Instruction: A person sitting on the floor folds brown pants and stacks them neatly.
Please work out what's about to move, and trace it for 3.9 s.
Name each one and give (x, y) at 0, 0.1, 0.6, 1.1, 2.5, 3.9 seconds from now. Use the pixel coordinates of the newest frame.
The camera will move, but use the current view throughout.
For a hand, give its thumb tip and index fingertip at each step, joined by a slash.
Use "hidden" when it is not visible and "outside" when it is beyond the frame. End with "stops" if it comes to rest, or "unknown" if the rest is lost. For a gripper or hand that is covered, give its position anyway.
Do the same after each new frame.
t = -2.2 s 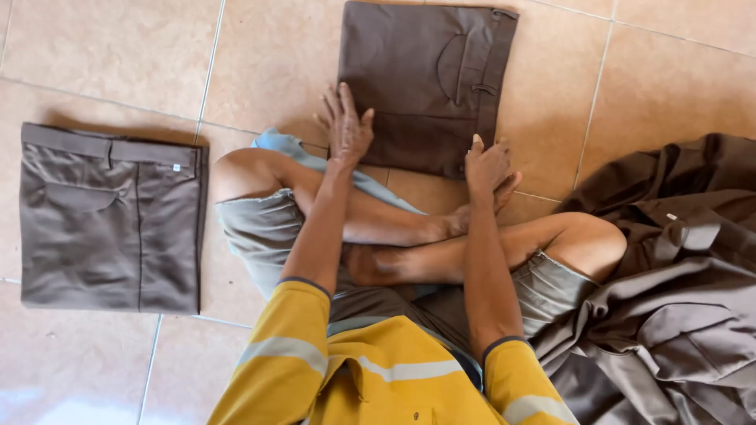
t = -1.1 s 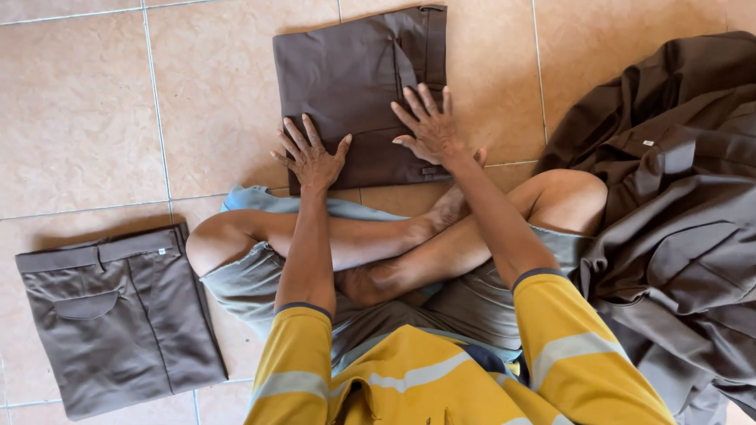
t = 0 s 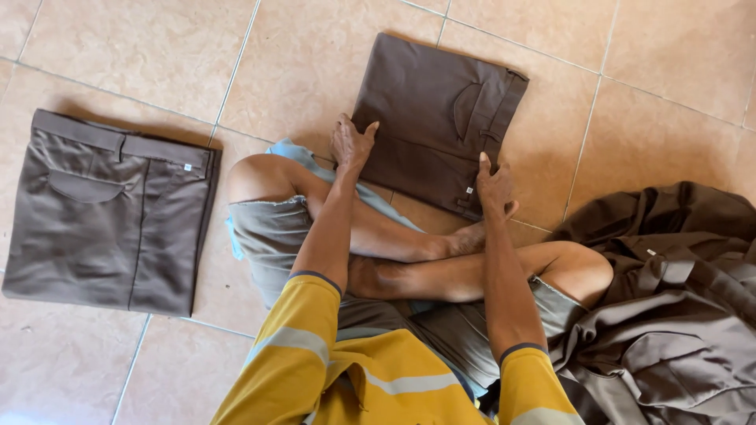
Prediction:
brown pants: (437, 124) (438, 124) (435, 122) (433, 128) (459, 129) (460, 125)
left hand: (377, 124)/(342, 115) (374, 128)/(343, 114) (391, 132)/(372, 100) (369, 131)/(340, 116) (366, 132)/(353, 135) (354, 129)/(345, 134)
right hand: (485, 156)/(496, 165) (486, 159)/(498, 162) (484, 154)/(503, 161) (489, 151)/(502, 162) (458, 188)/(472, 177) (446, 214)/(446, 207)

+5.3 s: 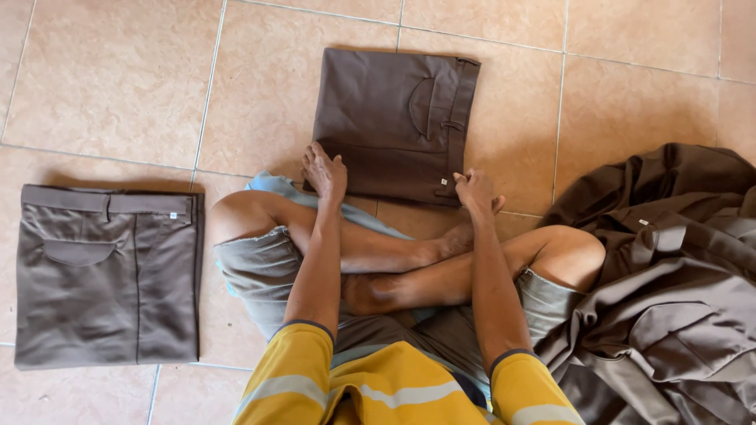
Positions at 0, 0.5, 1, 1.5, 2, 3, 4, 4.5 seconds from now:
left hand: (337, 156)/(314, 143) (328, 144)/(314, 145) (364, 148)/(344, 122) (369, 150)/(343, 123) (374, 153)/(343, 123) (374, 155)/(342, 123) (373, 155)/(342, 123) (336, 133)/(317, 131)
right hand: (456, 175)/(462, 181) (456, 153)/(470, 154) (439, 153)/(459, 132) (439, 153)/(467, 131) (442, 150)/(470, 129) (432, 157)/(449, 134) (431, 155)/(448, 132) (462, 151)/(475, 154)

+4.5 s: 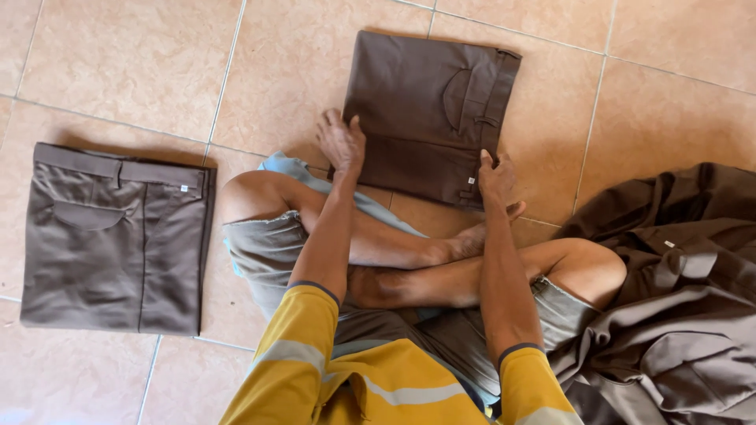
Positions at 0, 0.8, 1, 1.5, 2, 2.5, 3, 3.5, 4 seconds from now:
brown pants: (428, 118) (432, 116) (432, 124) (409, 130) (202, 161) outside (110, 245) (115, 251) (115, 251)
left hand: (357, 119)/(338, 114) (360, 126)/(345, 119) (362, 129)/(345, 116) (337, 135)/(327, 126) (114, 219)/(91, 234) (6, 368)/(7, 383) (143, 321)/(137, 330) (133, 279)/(76, 291) (369, 154)/(343, 115)
right hand: (486, 149)/(498, 154) (486, 150)/(499, 155) (487, 151)/(500, 153) (482, 126)/(494, 123) (298, 95)/(311, 95) (31, 171)/(46, 163) (190, 221)/(169, 200) (192, 158)/(182, 118) (539, 154)/(582, 130)

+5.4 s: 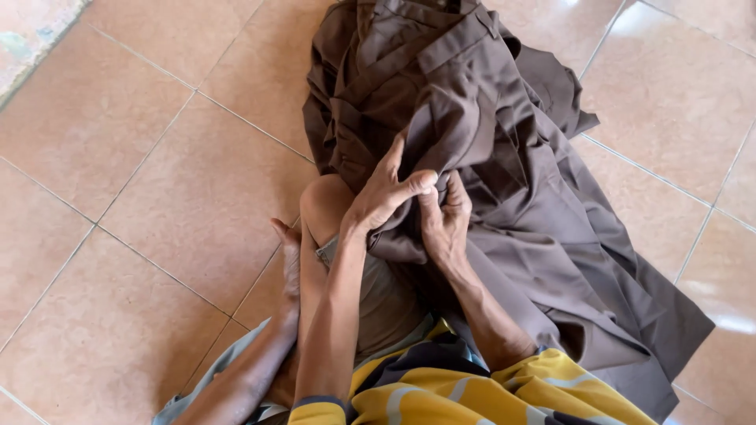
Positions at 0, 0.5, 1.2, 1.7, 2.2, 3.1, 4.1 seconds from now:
brown pants: (449, 165) (277, 188) (220, 301) (48, 357) (173, 324) (131, 334) (185, 271)
left hand: (432, 180)/(415, 124) (319, 240)/(213, 168) (159, 348)/(143, 357) (77, 373)/(74, 367) (135, 384)/outside (145, 381)/(127, 383) (169, 314)/(170, 321)
right hand: (423, 182)/(427, 190) (292, 161)/(269, 171) (329, 297)/(300, 289) (8, 385)/(17, 366) (249, 312)/(225, 270) (221, 329)/(215, 302) (225, 304)/(234, 278)

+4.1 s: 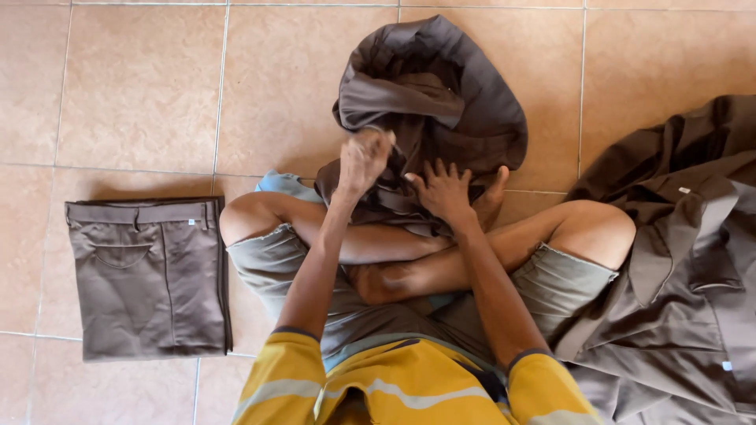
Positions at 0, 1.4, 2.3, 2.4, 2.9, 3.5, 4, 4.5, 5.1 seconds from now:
brown pants: (425, 124) (435, 130) (433, 134) (431, 136) (396, 139) (395, 132) (440, 158) (434, 175) (363, 104)
left hand: (387, 137)/(380, 141) (442, 173)/(414, 118) (456, 162)/(457, 144) (429, 144)/(430, 134) (293, 155)/(294, 156) (293, 135)/(292, 133) (452, 128)/(457, 112) (438, 136)/(443, 120) (249, 86)/(243, 90)
right hand: (409, 175)/(425, 164) (461, 157)/(468, 136) (455, 159)/(457, 140) (463, 151)/(468, 127) (463, 170)/(487, 139) (463, 149)/(472, 143) (476, 141)/(478, 105) (487, 171)/(480, 153) (381, 217)/(406, 167)

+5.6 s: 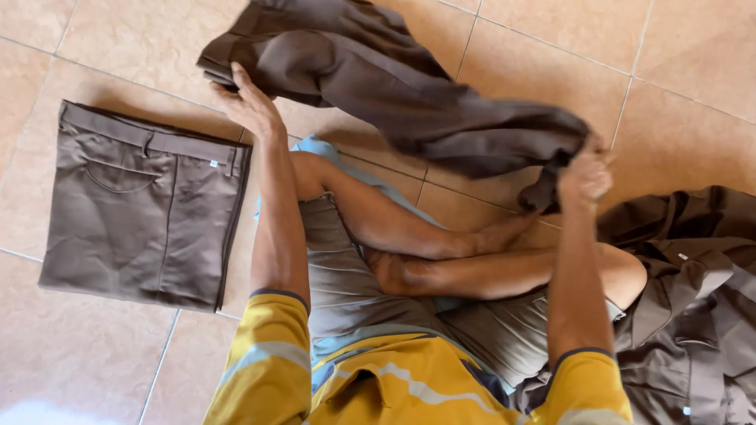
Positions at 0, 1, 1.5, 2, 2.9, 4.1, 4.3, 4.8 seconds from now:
brown pants: (396, 94) (454, 133) (466, 137) (463, 139) (466, 127) (424, 125) (416, 141) (400, 127)
left hand: (234, 67)/(218, 71) (252, 84)/(237, 94) (260, 97)/(253, 103) (259, 99)/(252, 107) (257, 99)/(252, 109) (344, 63)/(358, 43) (310, 95)/(318, 79) (299, 36)/(311, 39)
right hand: (574, 171)/(596, 145) (531, 176)/(534, 174) (543, 199)/(537, 192) (461, 191)/(462, 190) (514, 177)/(502, 167) (509, 164)/(513, 159) (504, 164)/(506, 159) (522, 168)/(516, 167)

